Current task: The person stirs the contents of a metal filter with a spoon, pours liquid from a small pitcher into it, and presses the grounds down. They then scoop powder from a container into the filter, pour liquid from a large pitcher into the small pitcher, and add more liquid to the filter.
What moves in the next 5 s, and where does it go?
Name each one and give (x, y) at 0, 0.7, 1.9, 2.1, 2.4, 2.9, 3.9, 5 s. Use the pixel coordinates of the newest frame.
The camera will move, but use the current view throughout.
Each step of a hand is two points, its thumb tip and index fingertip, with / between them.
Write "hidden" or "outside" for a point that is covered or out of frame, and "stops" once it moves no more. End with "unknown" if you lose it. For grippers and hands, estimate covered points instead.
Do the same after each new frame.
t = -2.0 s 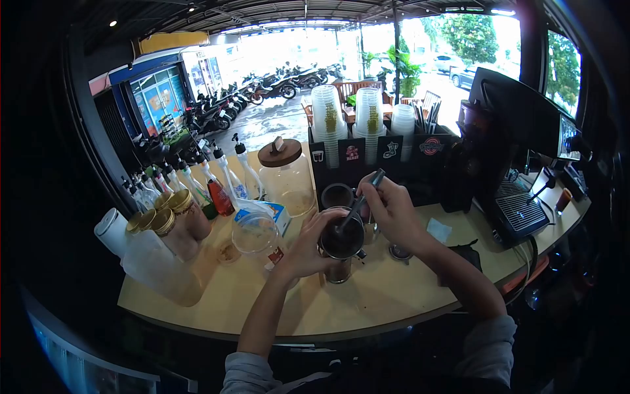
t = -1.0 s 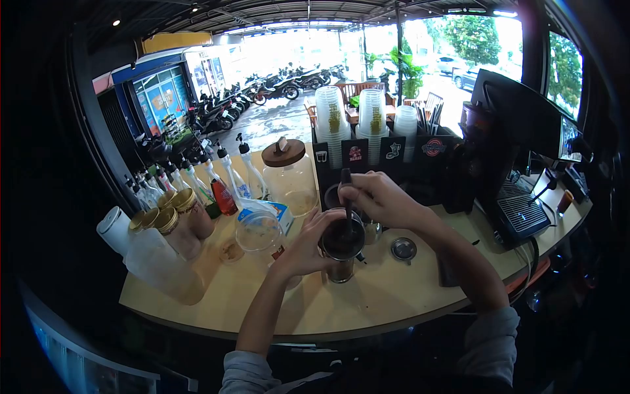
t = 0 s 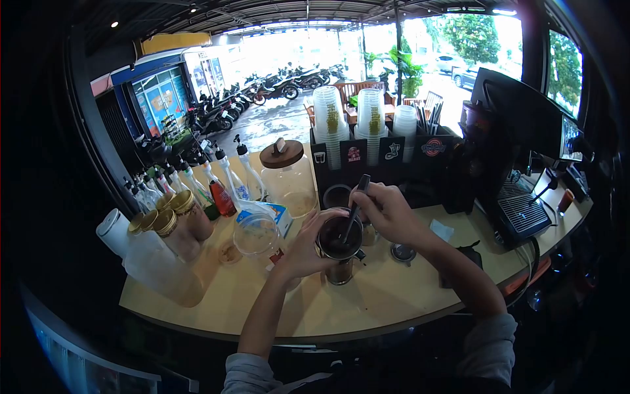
metal spoon: (353, 211) (348, 208) (347, 205) (354, 202) (355, 207) (353, 212) (359, 218) (355, 246)
left hand: (344, 259)/(343, 210) (341, 260)/(342, 213) (336, 259)/(338, 211) (336, 259)/(338, 211) (339, 257)/(340, 211) (341, 259)/(341, 212) (341, 256)/(335, 209) (348, 250)/(328, 209)
right hand: (358, 190)/(356, 199) (347, 187)/(349, 197) (351, 183)/(350, 193) (357, 183)/(355, 192) (356, 190)/(355, 199) (355, 197)/(353, 204) (365, 200)/(360, 205) (365, 264)/(357, 252)

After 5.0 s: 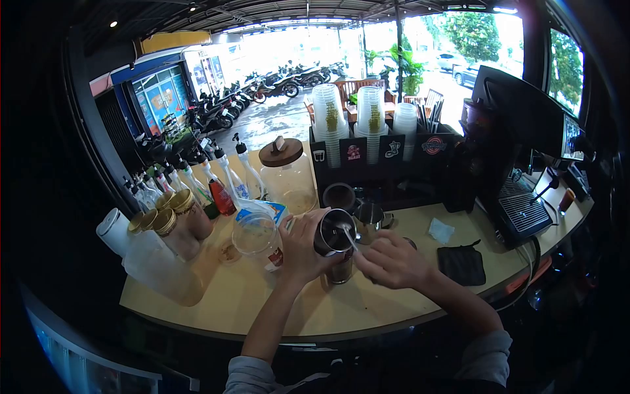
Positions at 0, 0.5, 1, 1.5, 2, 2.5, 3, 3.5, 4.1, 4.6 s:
metal coffee filter cup: (335, 232) (336, 232) (337, 229) (337, 231) (337, 234) (336, 235) (333, 236) (336, 247) stops
metal spoon: (354, 246) (351, 246) (353, 250) (355, 250) (360, 245) (359, 241) (358, 235) (336, 230) (307, 220) (300, 222)
small steel pitcher: (369, 218) (369, 218) (369, 218) (369, 218) (369, 218) (369, 218) (369, 218) (369, 218) (369, 218) (384, 211)
left hand: (347, 250)/(327, 209) (348, 245)/(328, 208) (347, 243)/(328, 205) (350, 245)/(327, 208) (352, 251)/(331, 210) (351, 253)/(328, 210) (348, 252)/(326, 218) (338, 241)/(332, 212) (310, 219)/(311, 213) (300, 219)/(299, 212)
right hand: (365, 264)/(356, 252) (357, 260)/(352, 248) (358, 267)/(353, 257) (359, 266)/(355, 256) (360, 258)/(362, 249) (363, 253)/(362, 245) (362, 238)/(360, 231) (343, 237)/(343, 229) (389, 216)/(390, 215) (398, 194)/(398, 202)

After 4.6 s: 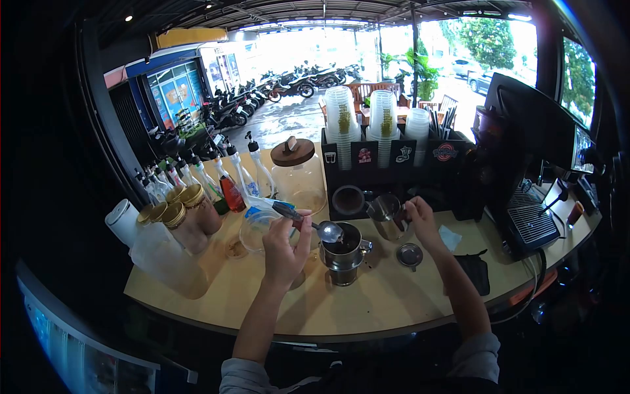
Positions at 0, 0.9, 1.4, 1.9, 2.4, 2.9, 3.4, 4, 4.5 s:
small steel pitcher: (389, 216) (342, 214) (342, 215) (342, 215) (344, 209) (339, 206) (345, 206) (362, 207) (350, 209)
right hand: (407, 199)/(406, 207) (363, 198)/(379, 196) (357, 204)/(373, 197) (355, 206)/(370, 197) (355, 202)/(370, 191) (348, 196)/(364, 188) (356, 196)/(371, 184) (369, 195)/(386, 185) (359, 198)/(374, 188)

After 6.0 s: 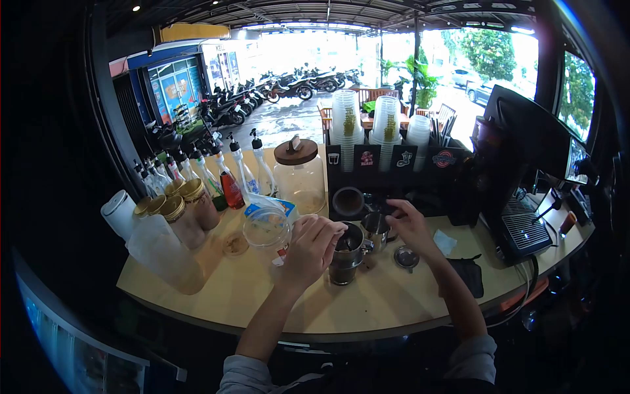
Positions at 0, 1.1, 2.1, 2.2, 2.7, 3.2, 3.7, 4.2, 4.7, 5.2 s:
metal spoon: (341, 236) (357, 253) (371, 234) (370, 237) (369, 230) (372, 228) (371, 231) (373, 226) (368, 224) (349, 226)
left hand: (339, 230)/(343, 226) (353, 258)/(335, 227) (348, 255)/(346, 210) (345, 258)/(345, 210) (346, 257)/(350, 213) (347, 262)/(351, 218) (349, 261)/(351, 218) (349, 261)/(350, 216) (348, 261)/(351, 217) (347, 263)/(348, 226)
right hand: (387, 219)/(388, 201) (366, 271)/(357, 262) (390, 237)/(380, 233) (393, 233)/(382, 231) (393, 223)/(383, 225) (392, 213)/(383, 213) (385, 212)/(377, 213) (386, 204)/(379, 206) (382, 202)/(375, 203) (345, 211)/(348, 212)

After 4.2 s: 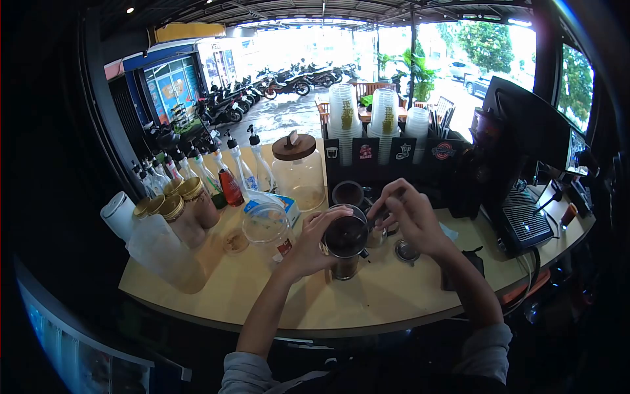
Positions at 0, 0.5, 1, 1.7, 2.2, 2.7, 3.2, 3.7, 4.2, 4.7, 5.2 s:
metal coffee filter cup: (345, 234) (347, 235) (350, 238) (342, 228) (342, 229) (341, 221) (337, 218) (341, 227) stops
metal spoon: (373, 219) (367, 217) (348, 219) (370, 208) (370, 211) (416, 201) (389, 257) (382, 267) stops
small steel pitcher: (376, 230) (376, 230) (376, 230) (376, 230) (376, 230) (376, 230) (376, 230) (376, 230) (376, 230) (379, 206) (370, 188)
left hand: (349, 255)/(350, 210) (348, 256)/(351, 210) (348, 258)/(348, 220) (349, 250)/(341, 204) (349, 250)/(342, 204) (353, 239)/(335, 198) (351, 234)/(330, 198) (356, 243)/(333, 209) (358, 248)/(337, 216) (358, 245)/(339, 211) (358, 244)/(341, 209)
right hand: (386, 197)/(379, 199) (382, 195)/(375, 196) (344, 204)/(347, 206) (385, 187)/(377, 191) (377, 196)/(370, 198) (458, 184)/(450, 179) (397, 261)/(398, 258) (389, 278)/(387, 268) (394, 220)/(395, 217) (400, 196)/(400, 204) (390, 180)/(400, 179)

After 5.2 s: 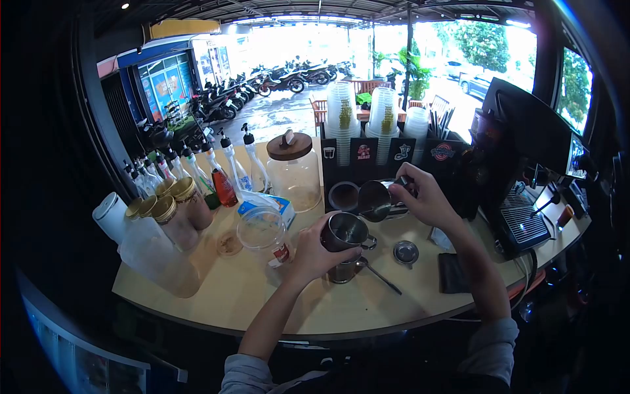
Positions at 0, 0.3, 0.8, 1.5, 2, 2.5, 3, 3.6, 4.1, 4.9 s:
small steel pitcher: (380, 200) (376, 200) (372, 201) (365, 200) (359, 195) (351, 200) (365, 200) (371, 198) (371, 200) (366, 198)
left hand: (358, 250)/(339, 213) (359, 251)/(341, 214) (359, 251)/(341, 214) (358, 250)/(340, 215) (359, 250)/(336, 212) (356, 245)/(331, 207) (345, 250)/(334, 208) (348, 254)/(337, 210) (351, 248)/(331, 208) (354, 246)/(332, 211)
right hand: (392, 184)/(401, 183) (382, 186)/(393, 183) (374, 190)/(386, 182) (366, 189)/(381, 183) (358, 189)/(368, 178) (355, 195)/(364, 183) (370, 192)/(381, 181) (370, 186)/(386, 179) (375, 194)/(385, 181) (364, 188)/(375, 176)

